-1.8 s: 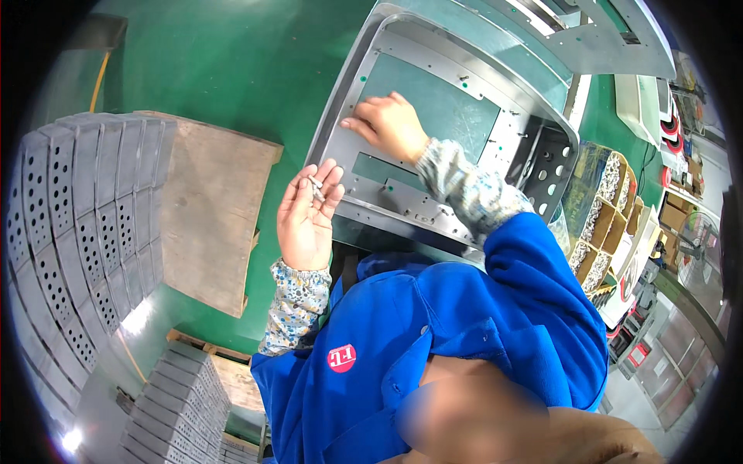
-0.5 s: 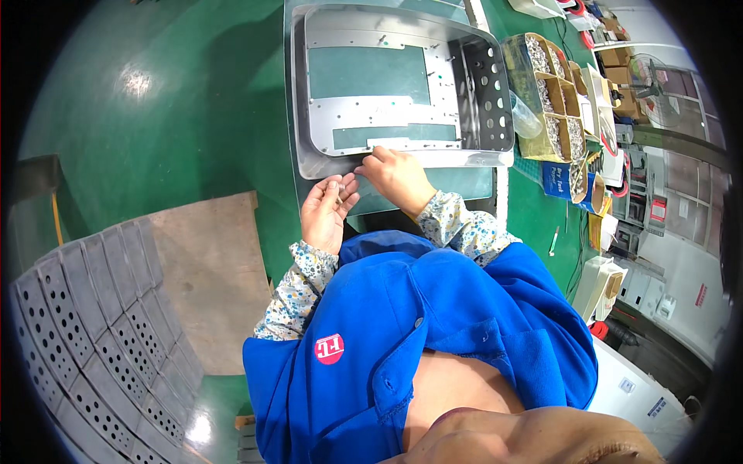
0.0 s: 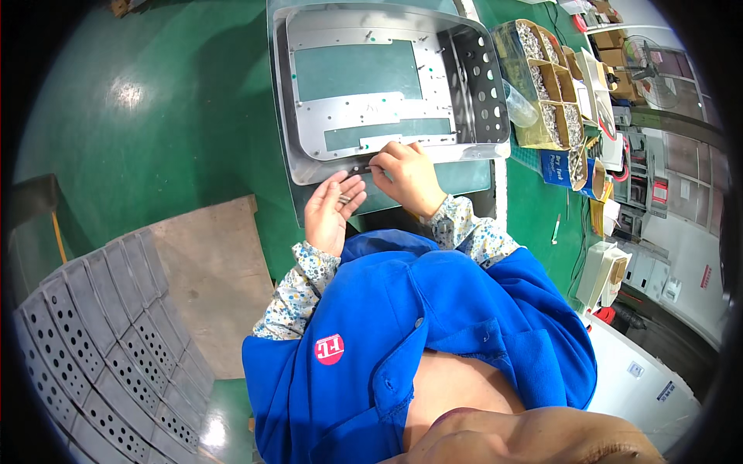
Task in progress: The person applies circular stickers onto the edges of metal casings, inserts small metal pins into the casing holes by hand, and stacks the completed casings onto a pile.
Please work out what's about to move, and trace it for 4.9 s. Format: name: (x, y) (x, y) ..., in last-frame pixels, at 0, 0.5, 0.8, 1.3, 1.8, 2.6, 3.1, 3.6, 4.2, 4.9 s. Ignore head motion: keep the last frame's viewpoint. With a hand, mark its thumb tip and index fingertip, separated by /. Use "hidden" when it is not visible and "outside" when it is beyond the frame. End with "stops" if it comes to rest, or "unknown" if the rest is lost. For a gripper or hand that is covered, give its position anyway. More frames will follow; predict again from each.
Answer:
handful of small metal pins: (344, 200) (342, 203) (339, 208) (412, 183) (448, 172) (444, 179) (448, 180) (482, 143) hidden hidden
left hand: (332, 181)/(345, 173) (330, 184)/(341, 179) (327, 190)/(340, 185) (408, 159)/(425, 159) (448, 163)/(458, 162) (450, 159)/(453, 168) (450, 165)/(457, 168) (482, 134)/(491, 139) (478, 93)/(477, 91) (530, 92)/(521, 90)
right hand: (377, 171)/(380, 169) (372, 176)/(376, 173) (365, 179)/(370, 175) (431, 180)/(431, 168) (461, 170)/(460, 163) (466, 164)/(472, 163) (479, 163)/(482, 160) (496, 151)/(488, 142) (564, 139)/(558, 132) (517, 134)/(518, 121)

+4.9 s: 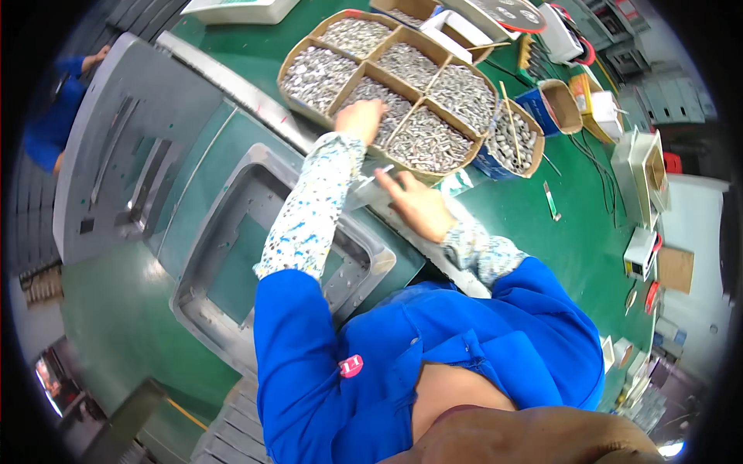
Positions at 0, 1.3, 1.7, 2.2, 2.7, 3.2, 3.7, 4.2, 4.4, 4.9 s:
handful of small gray pins: hidden (370, 259) (361, 286) (281, 303) (296, 258) (293, 253) (311, 255) (316, 256) (328, 258) (319, 265)
clear sheet of green round stickers: (367, 189) (482, 191) stops
left hand: (382, 110)/(375, 114) (366, 236)/(381, 241) (352, 278)/(366, 287) (267, 290)/(278, 282) (286, 244)/(294, 243) (284, 234)/(297, 240) (301, 239)/(308, 238) (309, 240)/(317, 244) (319, 245)/(328, 245) (309, 247)/(321, 249)
right hand: (397, 201)/(387, 184) (501, 184)/(508, 185) (380, 277)/(373, 264) (311, 211)/(307, 207) (316, 212)/(319, 205) (310, 218)/(306, 212) (326, 204)/(327, 199) (329, 242)/(332, 238) (356, 235)/(356, 234) (352, 238)/(357, 233)

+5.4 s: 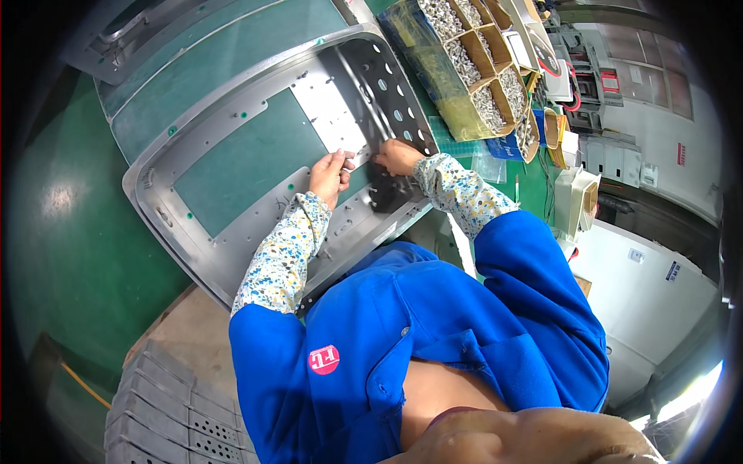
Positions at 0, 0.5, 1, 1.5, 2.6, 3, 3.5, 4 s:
gray metal casing: (281, 159) (281, 159) (281, 159) (281, 159) (341, 325) outside outside hidden
left hand: (343, 147)/(350, 159) (337, 135)/(355, 155) (370, 112)/(380, 122) (436, 85)/(437, 78) (409, 373)/(327, 367) outside outside outside
right hand: (376, 161)/(391, 164) (366, 152)/(365, 147) (392, 152)/(397, 152) (358, 158)/(359, 152) (408, 391)/(426, 357) outside unknown

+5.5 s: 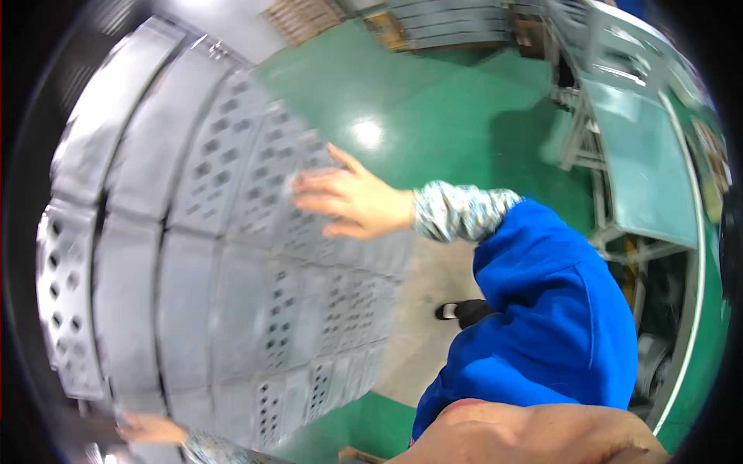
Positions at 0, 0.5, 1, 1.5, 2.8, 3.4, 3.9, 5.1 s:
gray metal casing: (627, 52) (627, 52) (618, 43) (654, 143) (651, 166) stops
clear sheet of green round stickers: (719, 246) (719, 246) (719, 246) (719, 246) (714, 245) (717, 236) (672, 140) (646, 132)
left hand: (126, 411)/(117, 424) (494, 339)/(488, 339) (561, 276)/(554, 277) (671, 149)/(664, 126) (691, 169)/(689, 171) (697, 172)/(695, 170) (672, 122)/(667, 121) (639, 114)/(638, 117)
right hand: (328, 232)/(300, 204) (622, 160)/(615, 153) (649, 35)/(635, 36) (670, 184)/(667, 173) (709, 236)/(706, 238) unknown

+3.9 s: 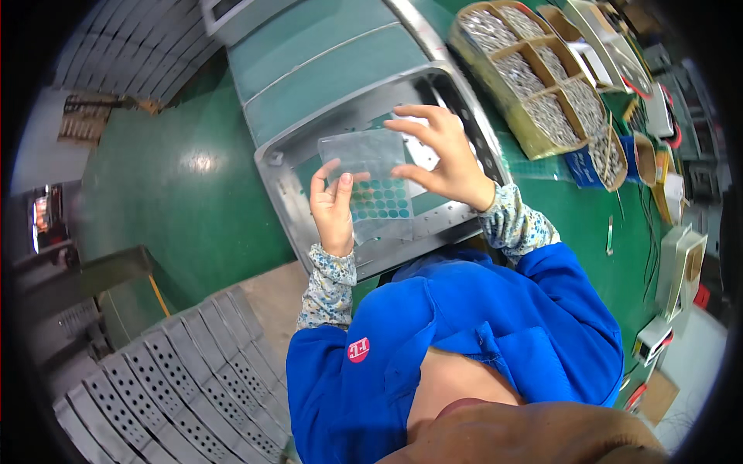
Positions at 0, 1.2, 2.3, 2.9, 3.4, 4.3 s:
clear sheet of green round stickers: (369, 186) (314, 183) (303, 165) (304, 164) (310, 164) (353, 152)
left hand: (347, 174)/(344, 165) (299, 180)/(302, 179) (293, 170)/(301, 168) (295, 171)/(303, 168) (295, 166)/(305, 163) (329, 153)/(338, 153)
right hand: (400, 174)/(392, 123) (301, 170)/(299, 164) (302, 127)/(304, 125) (305, 129)/(307, 126) (297, 150)/(295, 145) (410, 80)/(414, 79)

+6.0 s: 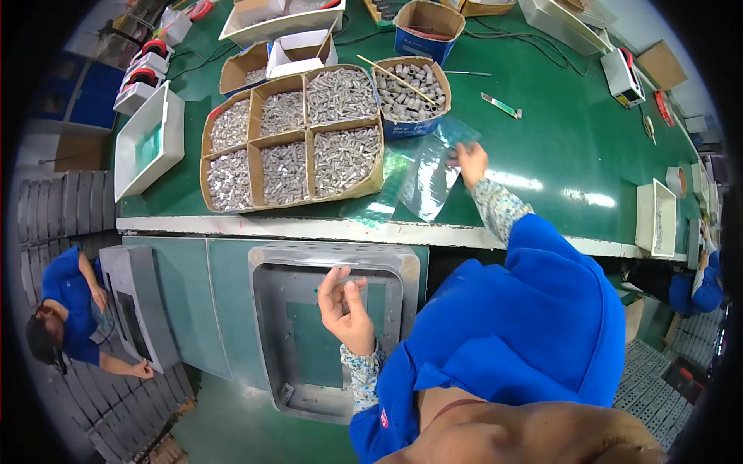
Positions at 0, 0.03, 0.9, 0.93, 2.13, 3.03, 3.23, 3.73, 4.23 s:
thin wooden stick: (397, 80) (397, 80) hidden hidden (341, 354) (344, 282) (329, 251) (308, 265) (407, 55)
small gray cap: hidden hidden hidden hidden (319, 405) (295, 293) hidden hidden hidden
left hand: (347, 286)/(332, 270) (347, 282)/(333, 266) (347, 290)/(340, 282) (347, 292)/(341, 284) (317, 412)/(314, 405) (289, 353)/(286, 343) (292, 353)/(289, 342) (288, 355)/(286, 347) (296, 371)/(291, 364)
right hand: (460, 147)/(464, 148) (452, 141)/(456, 143) (428, 67)/(435, 62) (427, 66)/(434, 60) (344, 369)/(336, 368) (306, 305)/(297, 295) (302, 244)/(304, 232) (284, 265)/(282, 262) (399, 59)/(399, 49)

